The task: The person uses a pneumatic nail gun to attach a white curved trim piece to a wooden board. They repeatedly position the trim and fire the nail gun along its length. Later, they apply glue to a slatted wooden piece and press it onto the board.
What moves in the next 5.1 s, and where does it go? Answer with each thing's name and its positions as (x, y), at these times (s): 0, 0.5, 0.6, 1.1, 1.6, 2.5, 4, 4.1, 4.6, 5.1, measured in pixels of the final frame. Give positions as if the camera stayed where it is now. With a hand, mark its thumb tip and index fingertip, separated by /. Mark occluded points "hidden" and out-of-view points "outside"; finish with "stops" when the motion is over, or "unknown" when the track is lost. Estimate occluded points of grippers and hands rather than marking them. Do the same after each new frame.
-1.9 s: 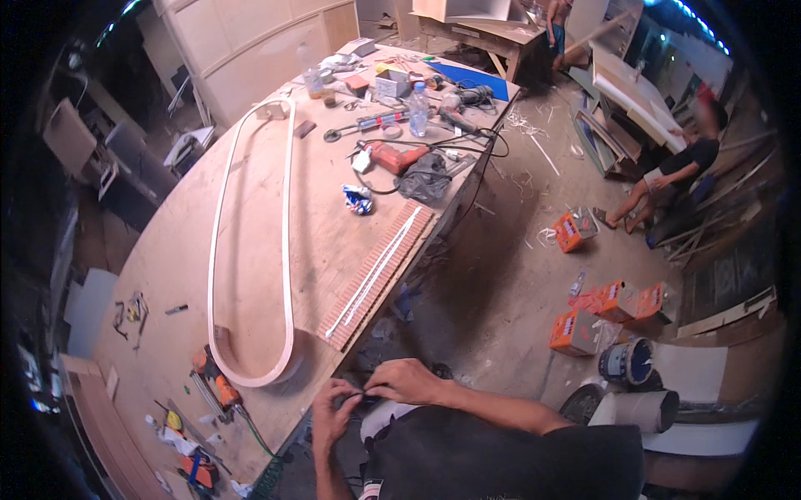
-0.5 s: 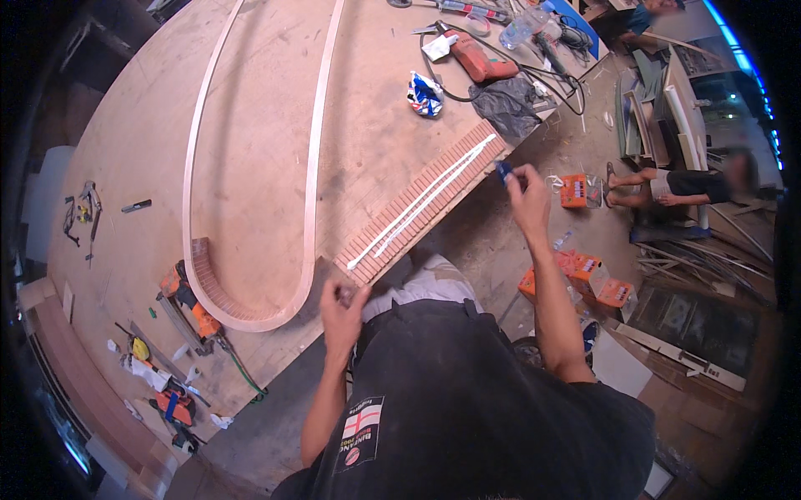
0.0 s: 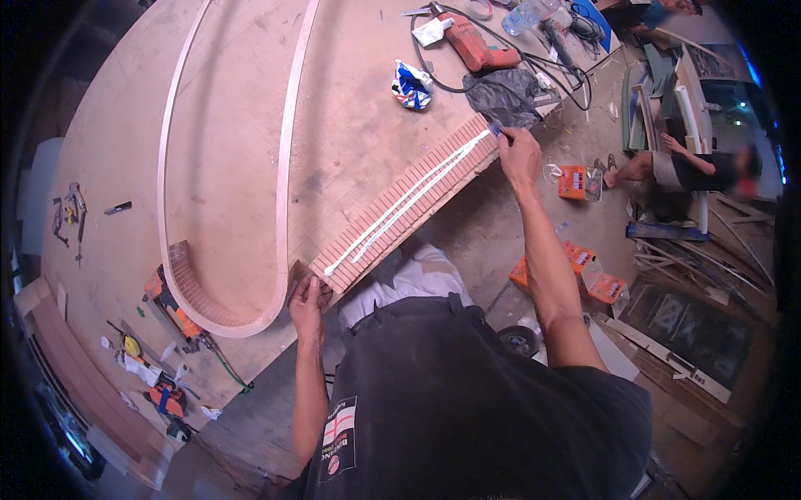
small dark glue spreader: (494, 129) (484, 134) (477, 140) (414, 194) (482, 125) (439, 161) (447, 178) (481, 147) (409, 207) (420, 181)
left hand: (315, 280)/(317, 277) (324, 275)/(334, 258) (326, 276)/(335, 258) (326, 273)/(327, 249) (310, 270)/(329, 250) (310, 270)/(330, 250) (310, 269)/(328, 249) (311, 269)/(329, 249) (311, 267)/(330, 246) (314, 261)/(333, 240)
right hand: (503, 135)/(505, 127) (486, 142)/(486, 134) (481, 145)/(480, 137) (424, 203)/(420, 195) (487, 132)/(488, 123) (449, 174)/(446, 166) (455, 185)/(453, 180) (485, 154)/(484, 144) (420, 221)/(417, 217) (426, 191)/(424, 183)

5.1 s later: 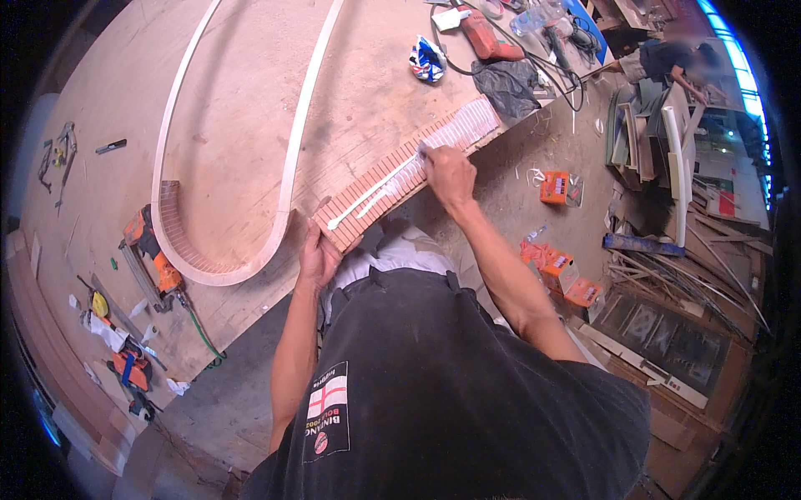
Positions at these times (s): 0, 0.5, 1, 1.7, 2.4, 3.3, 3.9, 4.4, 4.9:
small dark glue spreader: (423, 149) (390, 166) (434, 151) (407, 190) (387, 174) (406, 159) (395, 172) (350, 214) (394, 207)
left hand: (309, 218)/(329, 200) (311, 218)/(329, 200) (312, 216)/(332, 198) (315, 216)/(332, 214) (317, 216)/(333, 217) (319, 215)/(336, 210) stops
right hand: (428, 159)/(426, 151) (401, 180)/(393, 167) (442, 160)/(441, 156) (414, 197)/(411, 190) (397, 184)/(392, 173) (411, 166)/(412, 161) (401, 181)/(401, 174) (361, 225)/(354, 217) (412, 216)/(401, 204)

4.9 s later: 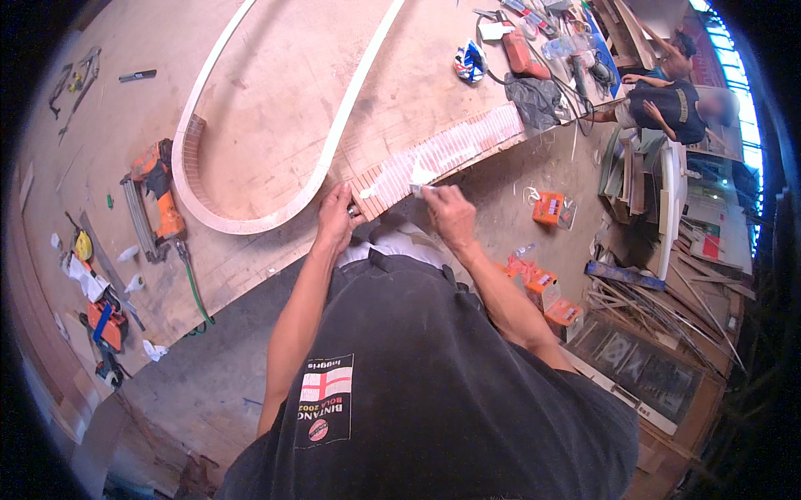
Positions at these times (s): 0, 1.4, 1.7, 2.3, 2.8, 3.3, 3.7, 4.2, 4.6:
small dark glue spreader: (417, 190) (353, 188) (383, 169) (381, 200) (367, 224) (398, 163) (350, 199) (364, 200) (380, 188)
right hand: (433, 201)/(425, 188) (369, 197)/(361, 181) (391, 185)/(385, 171) (395, 215)/(386, 201) (384, 236)/(373, 222) (405, 177)/(403, 166) (364, 203)/(361, 191) (374, 208)/(372, 193) (392, 201)/(387, 186)

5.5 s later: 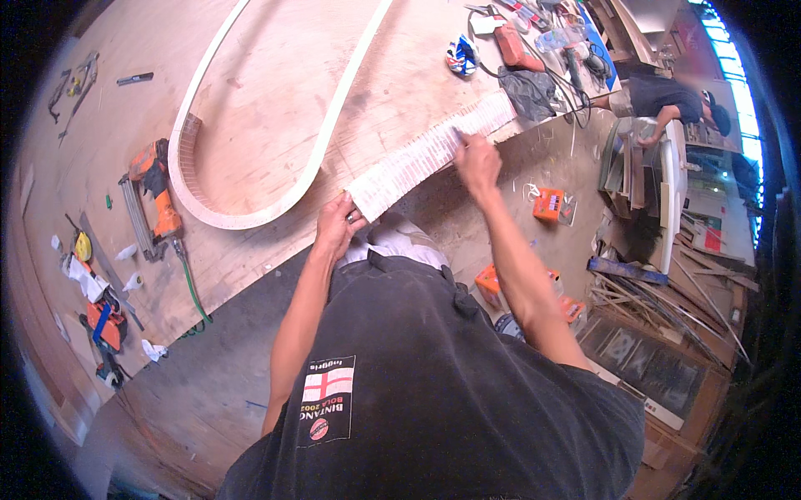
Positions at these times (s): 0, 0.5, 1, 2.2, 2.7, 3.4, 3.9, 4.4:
small dark glue spreader: (458, 132) (380, 199) (507, 113) (444, 155) (458, 148) (398, 168) (424, 143) (504, 120)
slatted wooden strip: (429, 151) (430, 152) (417, 159) stops
left hand: (349, 194)/(365, 194) (345, 195)/(359, 198) (320, 201)/(333, 200) (313, 205)/(324, 201) (318, 199)/(330, 198) stops
right hand: (460, 148)/(459, 138) (407, 197)/(399, 189) (512, 118)/(511, 113) (449, 166)/(446, 161) (464, 161)/(466, 149) (410, 179)/(405, 171) (426, 151)/(426, 150) (506, 131)/(506, 125)

